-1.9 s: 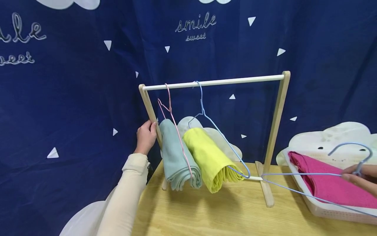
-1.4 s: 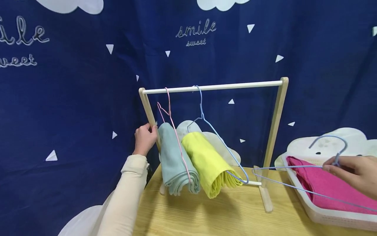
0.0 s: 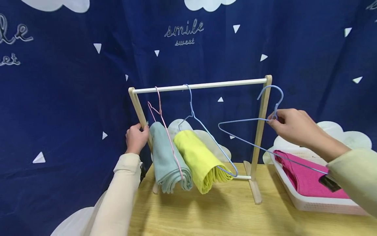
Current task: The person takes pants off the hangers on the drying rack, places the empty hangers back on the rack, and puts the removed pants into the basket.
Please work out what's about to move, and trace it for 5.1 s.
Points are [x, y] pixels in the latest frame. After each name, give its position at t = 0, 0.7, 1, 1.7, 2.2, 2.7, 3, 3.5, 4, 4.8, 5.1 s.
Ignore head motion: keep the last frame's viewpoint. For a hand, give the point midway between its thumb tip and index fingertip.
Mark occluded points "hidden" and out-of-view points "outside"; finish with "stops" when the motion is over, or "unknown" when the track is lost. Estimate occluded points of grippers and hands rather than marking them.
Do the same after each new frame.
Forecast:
blue wire hanger: [271, 125] [254, 108] [251, 108] [240, 113] [242, 116] stops
right hand: [271, 124] [256, 105] [253, 104] [242, 112] [244, 111] [259, 119] [279, 115] [277, 110] [263, 104] stops

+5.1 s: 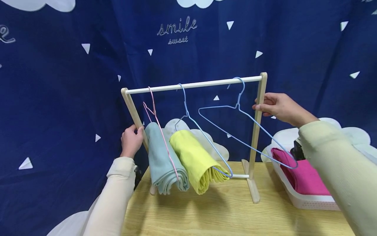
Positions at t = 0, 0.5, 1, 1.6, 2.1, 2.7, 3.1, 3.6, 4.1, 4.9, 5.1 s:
left hand: [144, 128] [136, 129] [143, 123] [176, 127] [186, 123] [191, 117] [192, 117] [189, 117] stops

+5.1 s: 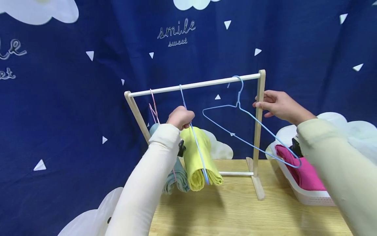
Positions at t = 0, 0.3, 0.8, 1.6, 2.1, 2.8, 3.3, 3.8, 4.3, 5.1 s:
blue wire hanger: [188, 116] [189, 116] [187, 112] [183, 114] [183, 113] [179, 113] [178, 114] [181, 119] [181, 123] [190, 127]
folded yellow pants: [199, 158] [201, 156] [200, 152] [196, 156] [199, 158] [196, 159] [197, 161] [197, 167] [194, 170] [199, 176]
left hand: [190, 120] [191, 119] [192, 114] [187, 113] [187, 113] [186, 117] [186, 119] [186, 124] [188, 128] [193, 130]

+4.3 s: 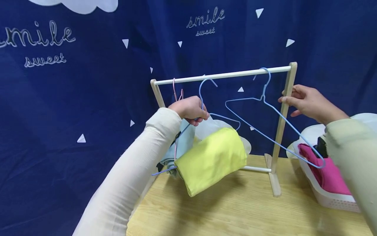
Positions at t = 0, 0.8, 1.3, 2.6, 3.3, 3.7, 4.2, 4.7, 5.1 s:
blue wire hanger: [203, 113] [211, 118] [211, 128] [216, 140] [223, 143] [226, 141] stops
folded yellow pants: [211, 160] [216, 166] [218, 175] [221, 188] [225, 190] [234, 187] [232, 190] [237, 190] [237, 190]
left hand: [209, 119] [213, 121] [214, 132] [217, 140] [223, 144] [230, 143] stops
right hand: [282, 96] [282, 95] [282, 95] [283, 95] [282, 94] [285, 97] [301, 104] [315, 112] [318, 119]

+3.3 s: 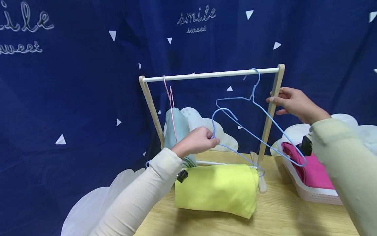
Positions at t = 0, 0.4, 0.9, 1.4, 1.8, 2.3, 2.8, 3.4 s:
folded yellow pants: [217, 189] [225, 186] [223, 189] [228, 189] stops
left hand: [214, 144] [221, 143] stops
right hand: [270, 95] [273, 98] [287, 105] [300, 112] [304, 119] [305, 134] [286, 169] [269, 191]

